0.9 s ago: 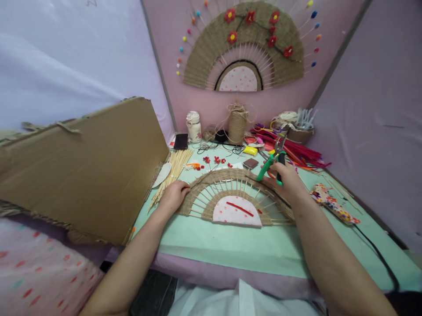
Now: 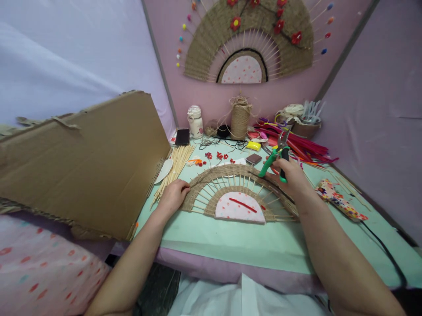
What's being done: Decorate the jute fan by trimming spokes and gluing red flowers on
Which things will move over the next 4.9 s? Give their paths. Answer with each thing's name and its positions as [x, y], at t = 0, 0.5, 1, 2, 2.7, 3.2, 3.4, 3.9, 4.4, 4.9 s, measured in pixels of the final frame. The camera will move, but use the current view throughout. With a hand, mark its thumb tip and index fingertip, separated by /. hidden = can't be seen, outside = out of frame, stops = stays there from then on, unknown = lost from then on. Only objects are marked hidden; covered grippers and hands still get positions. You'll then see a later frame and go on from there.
green-handled cutting pliers: [280, 153] [260, 172] [273, 168] [279, 168] [281, 160] [290, 161] stops
thin brown twig: [200, 183] [217, 158] [256, 153] [246, 160] [270, 162] [218, 159] [197, 177] [201, 181] stops
left hand: [189, 187]/[191, 189] [208, 167]/[210, 167] [249, 156]/[251, 158] [242, 148]/[243, 149] [268, 156]/[269, 156] [213, 163]/[214, 164] [187, 182]/[189, 183] [195, 184]/[197, 185] [194, 183]/[197, 185] [191, 184]/[196, 185]
right hand: [272, 161]/[273, 159] [261, 195]/[265, 184] [274, 185]/[279, 174] [273, 177]/[277, 177] [276, 162]/[275, 160] [282, 163]/[281, 164] [278, 166]/[279, 165] stops

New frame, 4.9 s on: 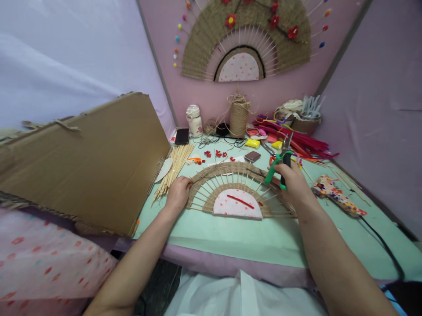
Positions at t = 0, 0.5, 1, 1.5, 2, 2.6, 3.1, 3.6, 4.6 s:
green-handled cutting pliers: [283, 158] [284, 157] [283, 158] [286, 157] [288, 171] [288, 167] [294, 180] [302, 177] hidden
thin brown twig: [198, 177] [197, 176] [187, 183] [202, 174] [222, 139] [257, 159] [266, 170] [226, 152] [201, 173]
left hand: [190, 182]/[195, 183] [188, 180]/[192, 182] [178, 175]/[182, 171] [197, 178]/[199, 178] [227, 135]/[224, 131] [283, 150]/[277, 148] [290, 164]/[286, 165] [238, 163]/[230, 155] [191, 181]/[198, 182]
right hand: [273, 165]/[275, 162] [274, 165]/[275, 162] [273, 165]/[275, 162] [275, 164]/[276, 162] [278, 192]/[275, 178] [280, 179]/[276, 173] [286, 184]/[284, 181] [292, 185]/[287, 180] unknown

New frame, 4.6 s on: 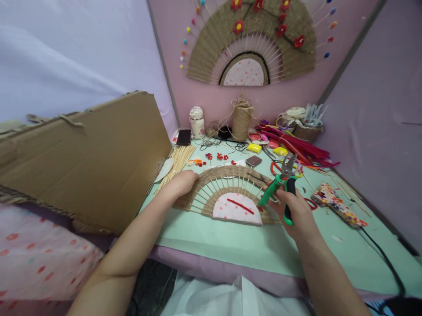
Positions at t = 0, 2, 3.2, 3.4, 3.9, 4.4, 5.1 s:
green-handled cutting pliers: hidden hidden [325, 177] [329, 176] [293, 185] [314, 182] [329, 165]
thin brown twig: [202, 175] [274, 163] [291, 163] [293, 158] [250, 164] [270, 162] [280, 150]
left hand: [191, 183]/[198, 184] [272, 165]/[278, 165] [292, 164]/[295, 166] [291, 158]/[294, 160] [244, 163]/[245, 167] [267, 159]/[263, 166] [275, 147]/[275, 151]

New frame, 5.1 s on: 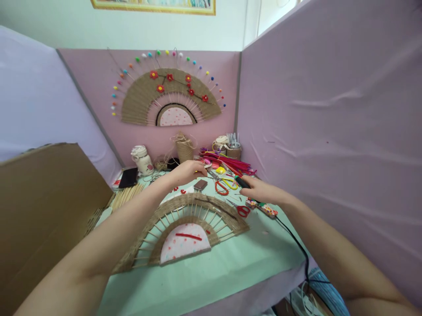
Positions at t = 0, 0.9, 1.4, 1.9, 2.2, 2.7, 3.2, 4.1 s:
green-handled cutting pliers: [240, 181] [212, 186] stops
thin brown twig: [209, 176] [156, 214] [154, 215] [152, 216] [144, 224] [142, 222] [147, 223] [142, 230]
left hand: [204, 175]/[206, 179] [150, 219]/[156, 219] [150, 220]/[155, 220] [147, 219]/[152, 218] [139, 226]/[141, 226] [136, 222]/[137, 221] [143, 228]/[143, 228] [132, 240]/[139, 235]
right hand: [241, 190]/[237, 187] [210, 196]/[210, 193] [212, 196]/[213, 194] [212, 197]/[213, 195] stops

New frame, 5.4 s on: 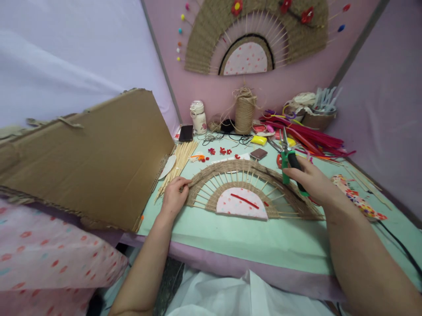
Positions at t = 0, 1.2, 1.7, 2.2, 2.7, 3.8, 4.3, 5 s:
green-handled cutting pliers: [288, 156] [289, 156] [288, 156] [289, 155] [289, 155] [298, 149] [297, 150] [295, 151]
thin brown twig: [196, 180] [212, 169] [211, 170] [210, 173] [207, 173] [201, 179] [201, 179] [200, 166]
left hand: [186, 185]/[192, 182] [212, 168]/[222, 166] [213, 170]/[222, 169] [210, 176]/[206, 176] [205, 169]/[205, 171] [192, 164]/[194, 165] [193, 167]/[194, 169] [196, 174]/[196, 172]
right hand: [282, 167]/[283, 166] [284, 167]/[283, 164] [283, 168]/[282, 165] [284, 168]/[284, 165] [284, 168]/[283, 164] [287, 162]/[298, 162] stops

